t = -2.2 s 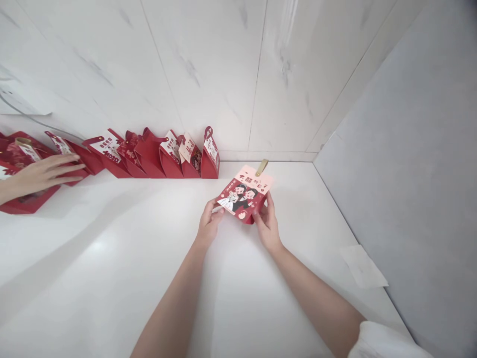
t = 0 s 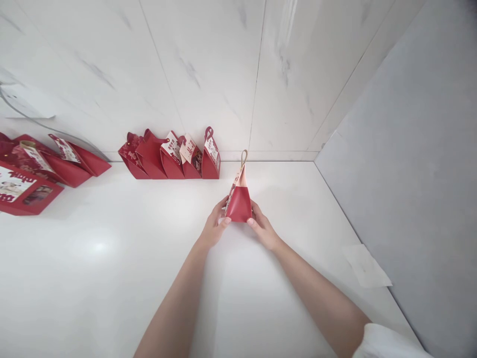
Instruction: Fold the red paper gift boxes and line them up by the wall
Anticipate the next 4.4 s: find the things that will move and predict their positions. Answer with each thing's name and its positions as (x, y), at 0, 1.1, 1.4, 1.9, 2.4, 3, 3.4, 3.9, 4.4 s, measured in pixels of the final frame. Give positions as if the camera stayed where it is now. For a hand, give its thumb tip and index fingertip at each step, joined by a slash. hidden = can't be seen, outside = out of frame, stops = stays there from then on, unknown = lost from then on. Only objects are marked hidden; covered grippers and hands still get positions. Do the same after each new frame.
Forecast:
red and pink wedding gift box with gold loop: (238, 198) (239, 198) (239, 198) (239, 198) (239, 198) (238, 198) (238, 198) (234, 192) (227, 187)
left hand: (230, 216)/(230, 197) (229, 215)/(231, 197) (230, 215)/(231, 197) (229, 215)/(229, 197) (229, 215)/(229, 197) (229, 215)/(229, 197) (228, 215)/(229, 197) (220, 207)/(228, 199) (220, 207)/(215, 194)

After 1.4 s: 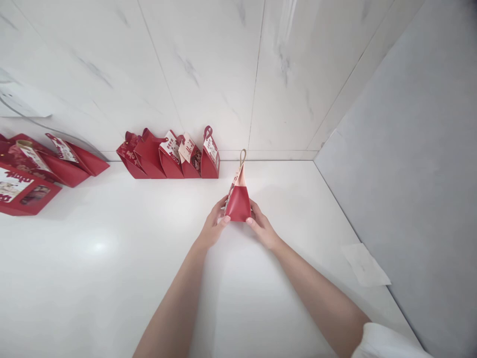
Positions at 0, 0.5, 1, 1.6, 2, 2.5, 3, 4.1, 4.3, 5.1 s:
red and pink wedding gift box with gold loop: (238, 198) (238, 198) (238, 198) (238, 197) (238, 197) (233, 191) (226, 187) (233, 193) (234, 194) (239, 201)
left hand: (229, 215)/(230, 196) (229, 215)/(229, 196) (228, 215)/(228, 197) (228, 215)/(228, 197) (228, 215)/(229, 197) (219, 207)/(227, 199) (219, 207)/(214, 194) (215, 201)/(226, 198) (216, 202)/(226, 197) (227, 207)/(232, 204)

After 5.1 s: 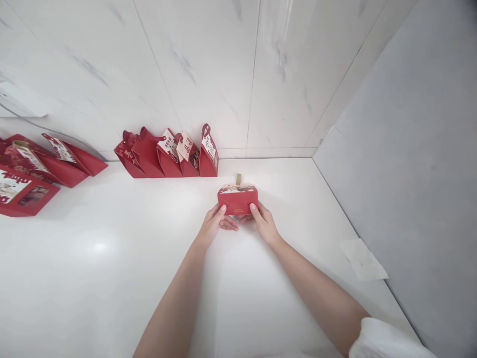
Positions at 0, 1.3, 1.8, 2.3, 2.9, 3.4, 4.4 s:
red and pink wedding gift box with gold loop: (238, 199) (234, 192) (228, 196) (229, 196) (228, 193) (223, 192) (232, 196)
left hand: (226, 205)/(231, 202) (222, 211)/(223, 191) (218, 211)/(228, 196) (228, 214)/(216, 189) (231, 214)/(214, 187) (209, 202)/(222, 194) (220, 202)/(224, 193)
right hand: (252, 204)/(244, 199) (253, 214)/(246, 204) (247, 219)/(242, 206) (242, 213)/(232, 209) (247, 210)/(237, 202) (238, 222)/(242, 194) (243, 212)/(250, 189)

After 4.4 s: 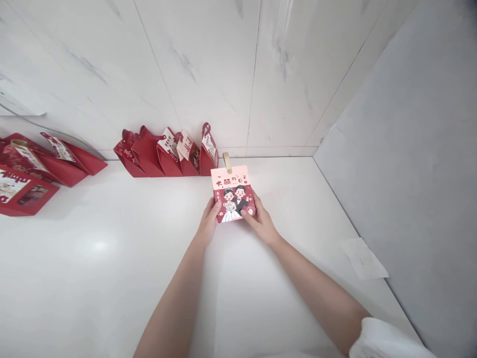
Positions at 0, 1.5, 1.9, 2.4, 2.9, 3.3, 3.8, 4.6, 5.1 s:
left hand: (220, 201)/(225, 192) (217, 197)/(219, 187) (225, 207)/(210, 187) (230, 210)/(219, 189) (223, 206)/(224, 193) stops
right hand: (243, 211)/(250, 188) (241, 213)/(252, 189) (241, 215)/(249, 193) (250, 207)/(246, 195) (244, 214)/(242, 194) (244, 213)/(241, 195) stops

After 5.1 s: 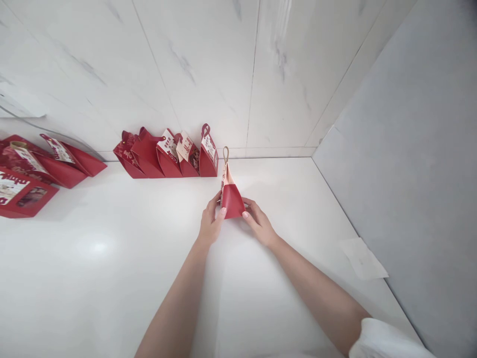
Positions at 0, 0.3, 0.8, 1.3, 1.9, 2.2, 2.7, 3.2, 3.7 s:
left hand: (224, 207)/(223, 193) (224, 207)/(223, 193) (224, 207)/(222, 193) (226, 213)/(219, 190) (218, 201)/(214, 191) (219, 204)/(218, 196) (220, 205)/(221, 190) (211, 202)/(218, 194) (223, 208)/(221, 196)
right hand: (243, 212)/(240, 199) (244, 212)/(240, 199) (244, 212)/(240, 199) (252, 206)/(242, 200) (251, 204)/(249, 196) (250, 207)/(245, 198) (253, 203)/(244, 201) (253, 204)/(243, 200) (250, 208)/(247, 199)

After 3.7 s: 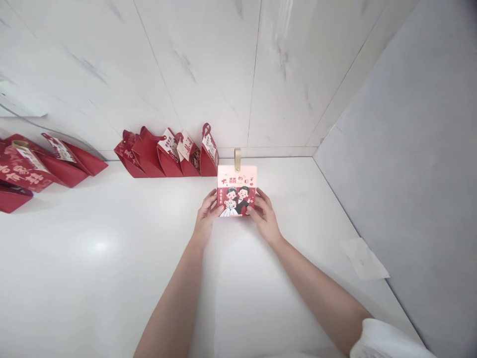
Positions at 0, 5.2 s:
left hand: (223, 207)/(221, 196) (105, 216)/(104, 199)
right hand: (250, 207)/(248, 199) (245, 219)/(240, 223)

